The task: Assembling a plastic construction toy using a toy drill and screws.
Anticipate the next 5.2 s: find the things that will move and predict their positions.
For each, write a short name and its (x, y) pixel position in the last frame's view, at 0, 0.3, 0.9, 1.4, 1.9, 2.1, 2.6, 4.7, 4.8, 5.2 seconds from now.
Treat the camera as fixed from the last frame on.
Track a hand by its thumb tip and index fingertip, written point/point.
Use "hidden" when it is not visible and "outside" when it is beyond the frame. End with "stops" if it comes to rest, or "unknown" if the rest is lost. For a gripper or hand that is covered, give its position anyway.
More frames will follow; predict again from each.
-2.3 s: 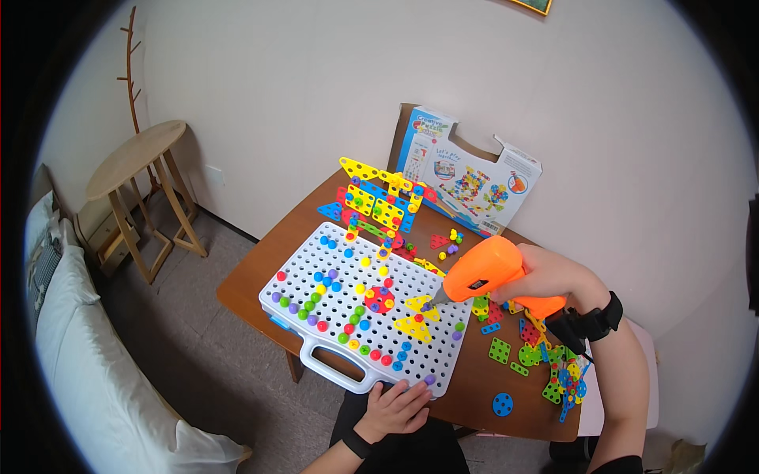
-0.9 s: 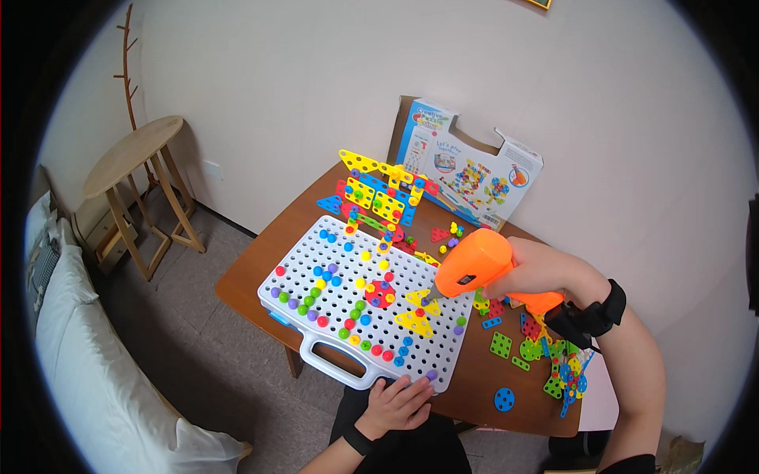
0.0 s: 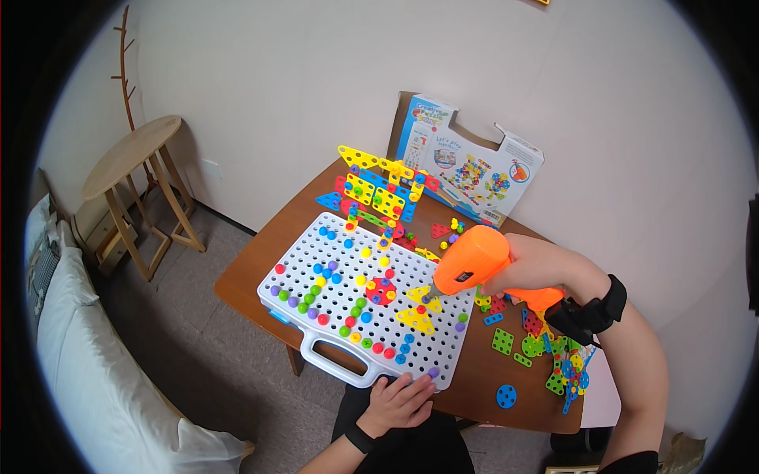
orange toy drill: (480, 263) (479, 263) (477, 263) (472, 261) (601, 354) (575, 437) (563, 439) (566, 392) (566, 394) (540, 421)
right hand: (487, 295)/(474, 278) (487, 295)/(475, 280) (484, 292)/(474, 281) (475, 290)/(467, 280) (591, 364)/(592, 340) (576, 440)/(568, 426) (570, 440)/(559, 427) (568, 406)/(555, 385) (568, 408)/(555, 385) (540, 436)/(524, 411)

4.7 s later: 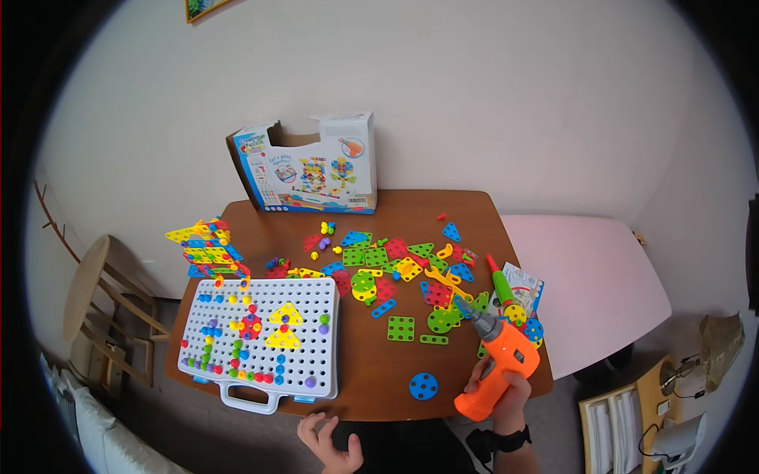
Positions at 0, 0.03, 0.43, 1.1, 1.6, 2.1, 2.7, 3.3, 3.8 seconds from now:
orange toy drill: (503, 358) (503, 360) (476, 402) (485, 410) (500, 378) hidden hidden hidden hidden
left hand: (351, 436)/(335, 422) (352, 436)/(335, 422) (337, 407)/(318, 390) (339, 418)/(341, 399) (354, 421)/(356, 413) (362, 444)/(363, 433) (365, 450)/(357, 438) (363, 440)/(354, 432) (365, 462)/(355, 455)
right hand: (511, 373)/(488, 353) (511, 376)/(486, 353) (479, 420)/(453, 395) (466, 432)/(455, 402) (499, 408)/(467, 391) (515, 418)/(497, 404) (498, 407)/(485, 397) (495, 403)/(481, 390) (492, 393)/(478, 380)

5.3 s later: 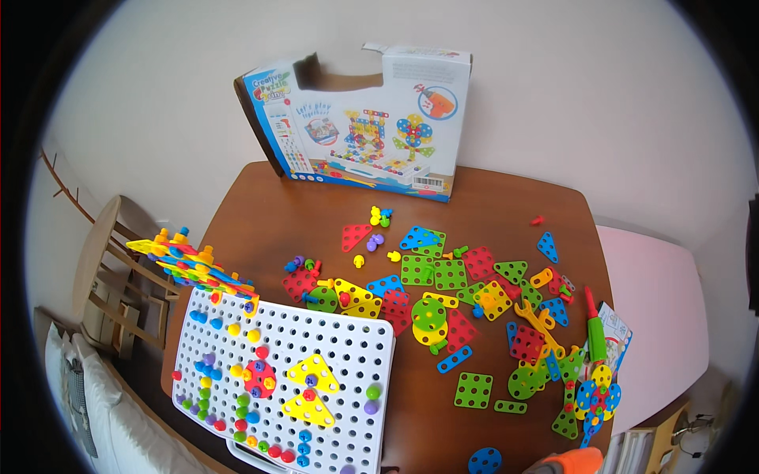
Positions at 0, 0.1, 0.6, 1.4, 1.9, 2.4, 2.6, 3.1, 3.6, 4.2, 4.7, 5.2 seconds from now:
orange toy drill: (572, 463) (569, 464) (559, 460) (557, 456) (559, 457) (558, 454) (558, 455) (558, 455) (559, 454) (546, 465) outside outside
left hand: outside outside outside/(390, 469) (387, 464)/(392, 460) (397, 472)/outside (395, 473)/outside (393, 473)/outside (396, 473)/outside (395, 473)/outside outside outside/(383, 472) (383, 472)/(385, 472)
right hand: (557, 449)/(540, 414) (560, 453)/(542, 417) (565, 472)/(549, 431) outside/(541, 435) outside/(542, 437) outside/(537, 444) outside/(536, 445) outside/(537, 446) outside/(536, 443) outside/(530, 450) outside outside

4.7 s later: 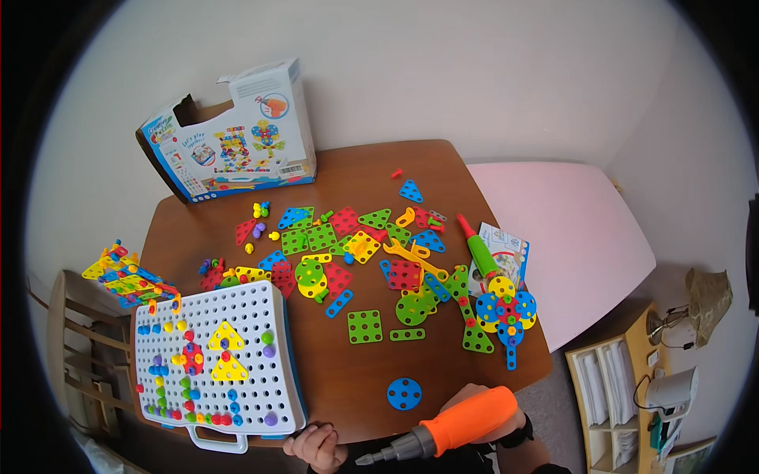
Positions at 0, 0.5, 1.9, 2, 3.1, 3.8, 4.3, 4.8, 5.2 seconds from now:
orange toy drill: (463, 423) (470, 420) (470, 417) (469, 417) (475, 414) (495, 372) (356, 367) (348, 356) (337, 346)
left hand: (333, 438)/(332, 435) (332, 435)/(333, 434) (336, 438)/(336, 435) (336, 439)/(336, 435) (334, 432)/(339, 433) (346, 423)/(348, 417) (345, 425)/(348, 417) (343, 428)/(347, 419) (337, 429)/(343, 422)
right hand: (465, 438)/(449, 412) (458, 440)/(443, 422) (459, 432)/(445, 414) (459, 432)/(445, 414) (476, 437)/(456, 413) (493, 396)/(479, 347) (387, 373)/(367, 347) (371, 357)/(346, 326) (369, 352)/(338, 317)

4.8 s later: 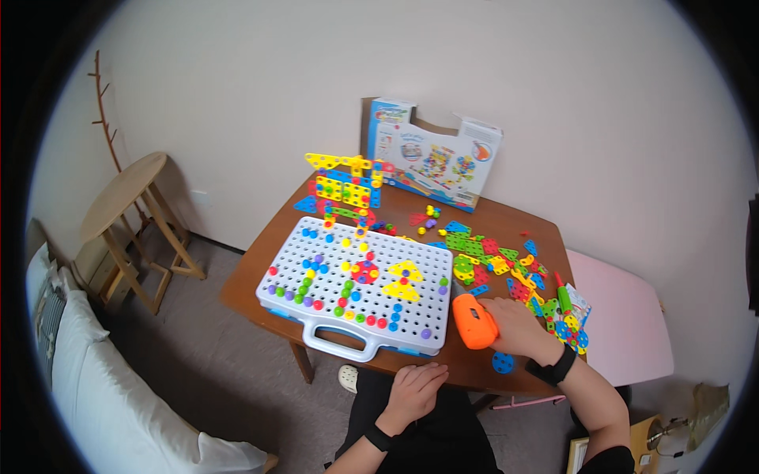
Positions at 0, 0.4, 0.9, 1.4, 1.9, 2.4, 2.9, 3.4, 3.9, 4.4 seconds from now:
orange toy drill: (476, 322) (460, 320) (470, 320) (477, 323) stops
green bow-tie leaf assembly: (553, 325) (553, 325) (553, 325) (553, 325) (553, 326) (552, 354) (541, 349) stops
left hand: (434, 384)/(446, 373) (429, 383)/(441, 376) (427, 382)/(437, 377) stops
right hand: (487, 332)/(482, 303) (477, 334)/(468, 301) (497, 339)/(486, 292) (564, 338)/(567, 341) (552, 344)/(554, 352) (566, 363)/(564, 371) (547, 371)/(544, 378) (565, 368)/(566, 375) (558, 365)/(558, 372) (578, 362)/(576, 368)

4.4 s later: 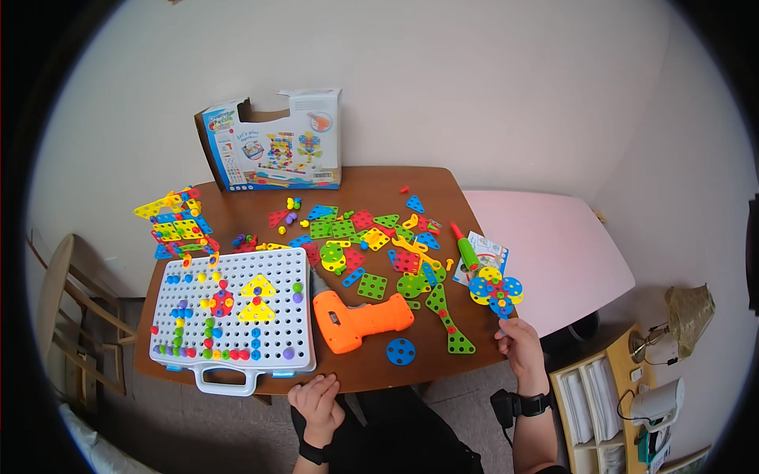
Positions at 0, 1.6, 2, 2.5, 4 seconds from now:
blue and yellow flower assembly: (496, 292) (347, 367) (326, 372) (373, 365) (397, 337)
green bow-tie leaf assembly: (447, 321) (447, 321) (446, 321) (485, 299) (469, 291)
left hand: (329, 393)/(336, 386) (371, 413)/(375, 417) (356, 404)/(367, 402) (386, 396)/(383, 381) (378, 402)/(374, 394)
right hand: (503, 321)/(503, 327) (378, 427)/(384, 417) (458, 343)/(474, 328) (496, 313)/(497, 316) (443, 239)/(438, 239)

